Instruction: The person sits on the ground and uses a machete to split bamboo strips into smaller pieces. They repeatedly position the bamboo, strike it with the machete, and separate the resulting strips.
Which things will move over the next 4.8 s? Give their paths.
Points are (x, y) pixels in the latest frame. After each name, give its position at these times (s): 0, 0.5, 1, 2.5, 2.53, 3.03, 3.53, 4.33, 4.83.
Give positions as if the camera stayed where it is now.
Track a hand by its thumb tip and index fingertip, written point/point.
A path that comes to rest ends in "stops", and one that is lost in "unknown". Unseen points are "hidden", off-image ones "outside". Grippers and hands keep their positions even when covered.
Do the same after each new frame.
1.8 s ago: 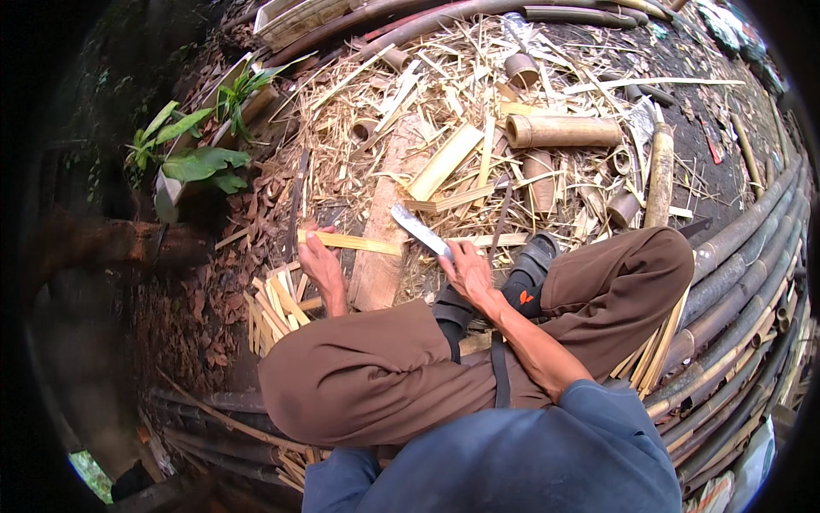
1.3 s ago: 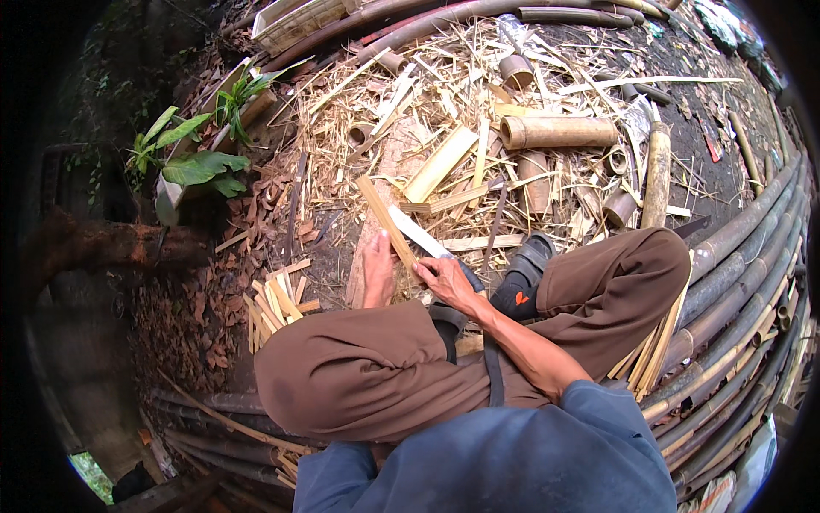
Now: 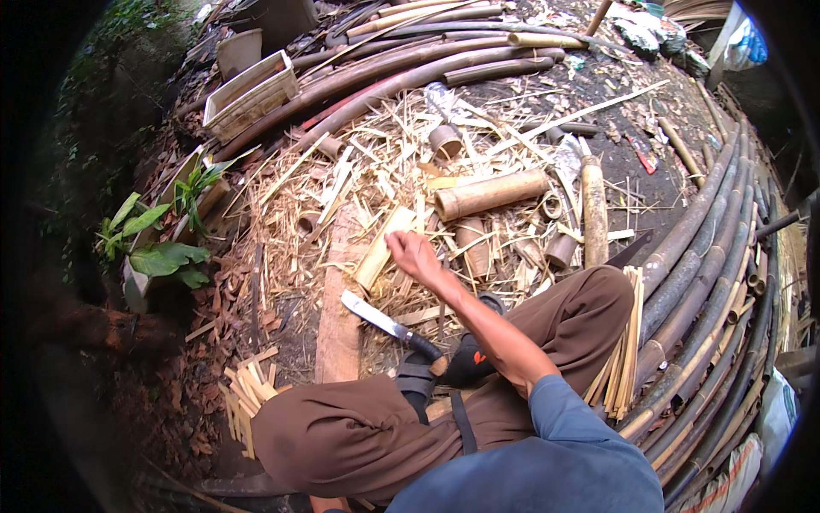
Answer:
machete with black handle: (388, 326) (387, 323) (394, 331) (306, 303) (307, 303) (312, 295) (322, 299) (413, 302) (364, 257)
bamboo slat with brown outer skin: (382, 249) (387, 233) (374, 226) (319, 317) (320, 317) (314, 310) (321, 313) (301, 275) (314, 288)
left hand: (282, 390)/(281, 391) (380, 268)/(376, 254) (347, 258)/(343, 249) (352, 303)/(349, 299) (352, 304)/(349, 299) (342, 300)/(336, 293) (346, 310)/(333, 298) (282, 262)/(295, 259) (341, 306)/(345, 316)
right hand: (391, 234)/(397, 243) (408, 321)/(414, 312) (403, 350)/(400, 331) (364, 322)/(367, 315) (364, 323)/(367, 317) (359, 323)/(364, 311) (359, 319)/(368, 312) (416, 325)/(423, 313) (396, 288)/(403, 261)

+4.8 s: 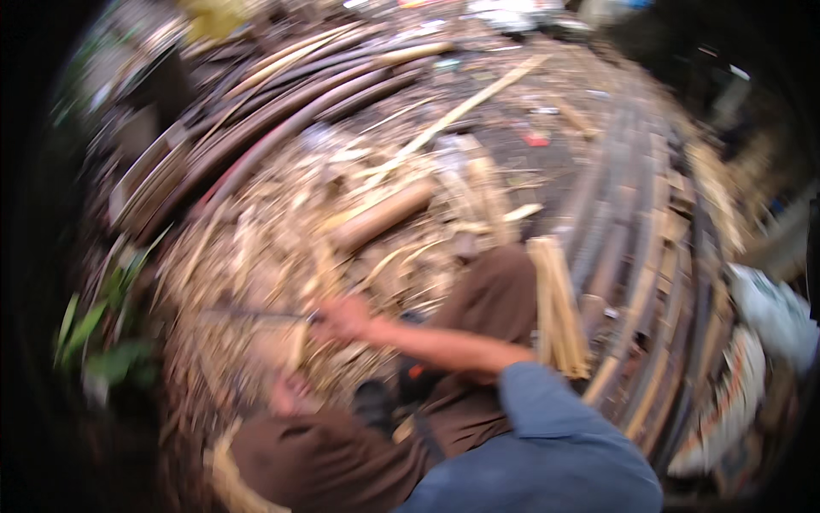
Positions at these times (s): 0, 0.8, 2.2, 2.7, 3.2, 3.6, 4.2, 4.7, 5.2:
machete with black handle: (279, 317) (304, 323) (275, 311) (290, 368) (281, 379) (319, 266) (308, 291) (296, 353) (305, 298)
bamboo slat with brown outer skin: (247, 354) (288, 365) (261, 364) (279, 344) (264, 358) (262, 381) (285, 366) (274, 354) (229, 447)
left hand: (281, 368)/(288, 376) (306, 390)/(300, 382) (288, 358)/(278, 344) (304, 382)/(305, 380) (270, 375)/(282, 371) (278, 400)/(278, 388) (310, 394)/(302, 384) (303, 385)/(300, 377) (263, 450)/(249, 441)
right hand: (321, 337)/(321, 310) (346, 299)/(347, 296) (304, 340)/(312, 338) (327, 351)/(323, 338) (323, 353)/(318, 346) (349, 286)/(344, 275) (340, 296)/(342, 291) (336, 325)/(333, 318) (323, 315)/(331, 317)

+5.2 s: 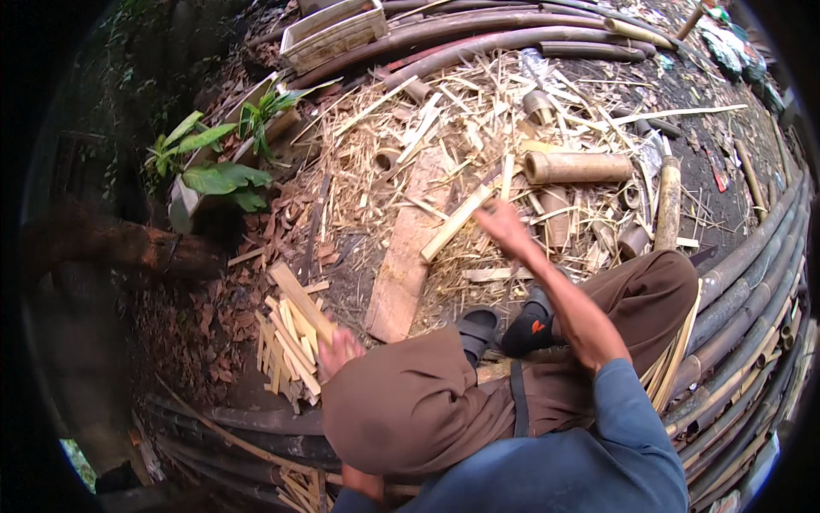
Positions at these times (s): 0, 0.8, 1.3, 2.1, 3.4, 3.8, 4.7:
machete with black handle: (469, 195) (420, 216) (413, 280) (425, 272) (437, 279) (434, 260) (421, 239)
bamboo slat with brown outer skin: (305, 305) (362, 277) (375, 274) (381, 275) (335, 269) (323, 264) (407, 252)
left hand: (342, 323)/(330, 308) (342, 273)/(344, 268) (341, 278)/(360, 279) (348, 285)/(367, 289) (378, 289)/(363, 277) (338, 253)/(329, 243) (388, 250)/(415, 251)
right hand: (480, 219)/(485, 226) (410, 236)/(416, 224) (433, 306)/(439, 291) (442, 297)/(454, 294) (458, 291)/(459, 301) (455, 288)/(461, 289) (440, 263)/(430, 260)

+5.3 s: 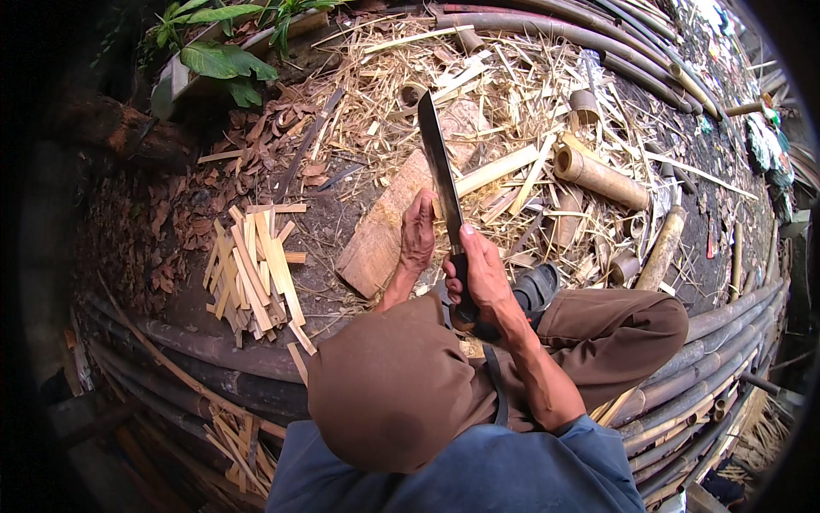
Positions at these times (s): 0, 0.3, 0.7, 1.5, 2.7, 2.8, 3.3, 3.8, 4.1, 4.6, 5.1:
machete with black handle: (449, 197) (450, 199) (446, 196) (426, 177) (430, 224) (422, 221) (437, 229) (441, 198) (440, 202) (436, 199) (433, 199)
bamboo slat with brown outer skin: (434, 206) (438, 206) (435, 207) (426, 201) (411, 219) (403, 218) (385, 207) (414, 207) (427, 209) stops
left hand: (422, 197)/(442, 194) (426, 197)/(446, 194) (423, 196)/(442, 208) (430, 196)/(438, 201) (383, 217)/(385, 232) (379, 212)/(385, 227) (355, 199)/(362, 189) (427, 210)/(418, 205) (436, 217)/(426, 210) (436, 220)/(432, 200) (436, 219)/(432, 201)

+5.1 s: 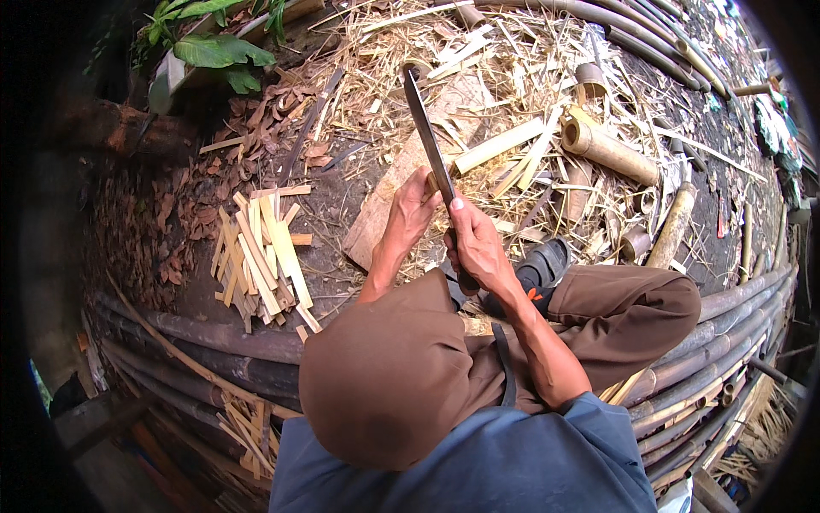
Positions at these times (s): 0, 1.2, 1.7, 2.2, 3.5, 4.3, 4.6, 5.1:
machete with black handle: (438, 173) (432, 151) (412, 160) (416, 158) (443, 154) (442, 155) (442, 172) (437, 192)
bamboo slat with brown outer skin: (432, 183) (430, 176) (420, 185) (422, 183) (443, 150) (446, 152) (450, 154) (442, 151)
left hand: (443, 194)/(438, 176) (438, 188)/(433, 177) (437, 206)/(421, 169) (432, 196)/(422, 168) (453, 143)/(442, 124) (472, 129)/(457, 115) (469, 128)/(456, 119) (465, 128)/(451, 123)
right hand: (457, 202)/(440, 194) (449, 202)/(445, 175) (438, 209)/(435, 184) (447, 204)/(442, 180) (453, 199)/(459, 188) (457, 194)/(460, 184) (455, 203)/(457, 189) (464, 201)/(462, 195)

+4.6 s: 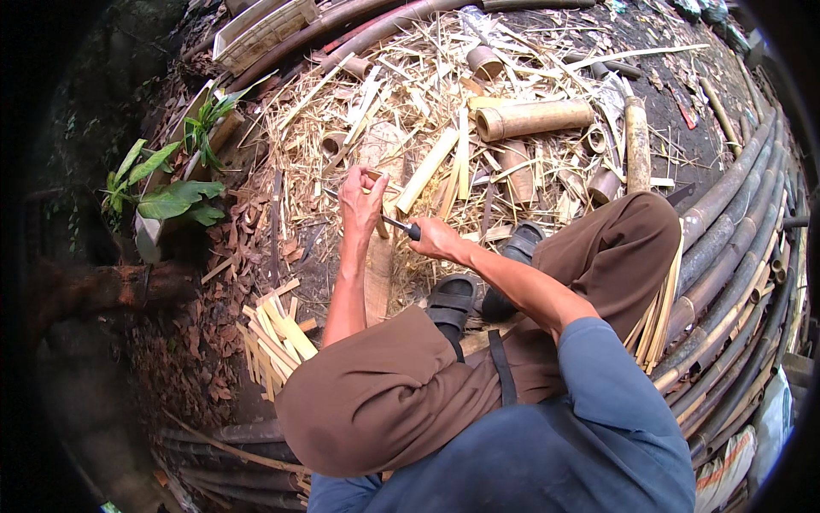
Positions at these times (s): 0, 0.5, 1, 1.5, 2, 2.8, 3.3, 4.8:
machete with black handle: (387, 221) (396, 237) (418, 259) (362, 277) (388, 263) (405, 254) (418, 181) (431, 254)
bamboo slat with brown outer skin: (378, 205) (370, 207) (302, 221) (342, 253) (341, 259) (320, 242) (351, 262) hidden
narrow split bamboo strip: hidden hidden (309, 283) (309, 283) (309, 283) (309, 283) (309, 283) (332, 259)
left hand: (382, 176)/(369, 174) (378, 178)/(366, 180) (255, 224)/(263, 230) (313, 260)/(322, 264) (311, 274)/(322, 272) (335, 245)/(332, 240) (354, 315)/(354, 293) (317, 266)/(305, 267)
right hand: (411, 241)/(408, 228) (423, 234)/(420, 229) (430, 274)/(440, 264) (394, 300)/(398, 288) (404, 285)/(414, 287) (423, 275)/(434, 271) (427, 213)/(432, 197) (449, 287)/(465, 284)

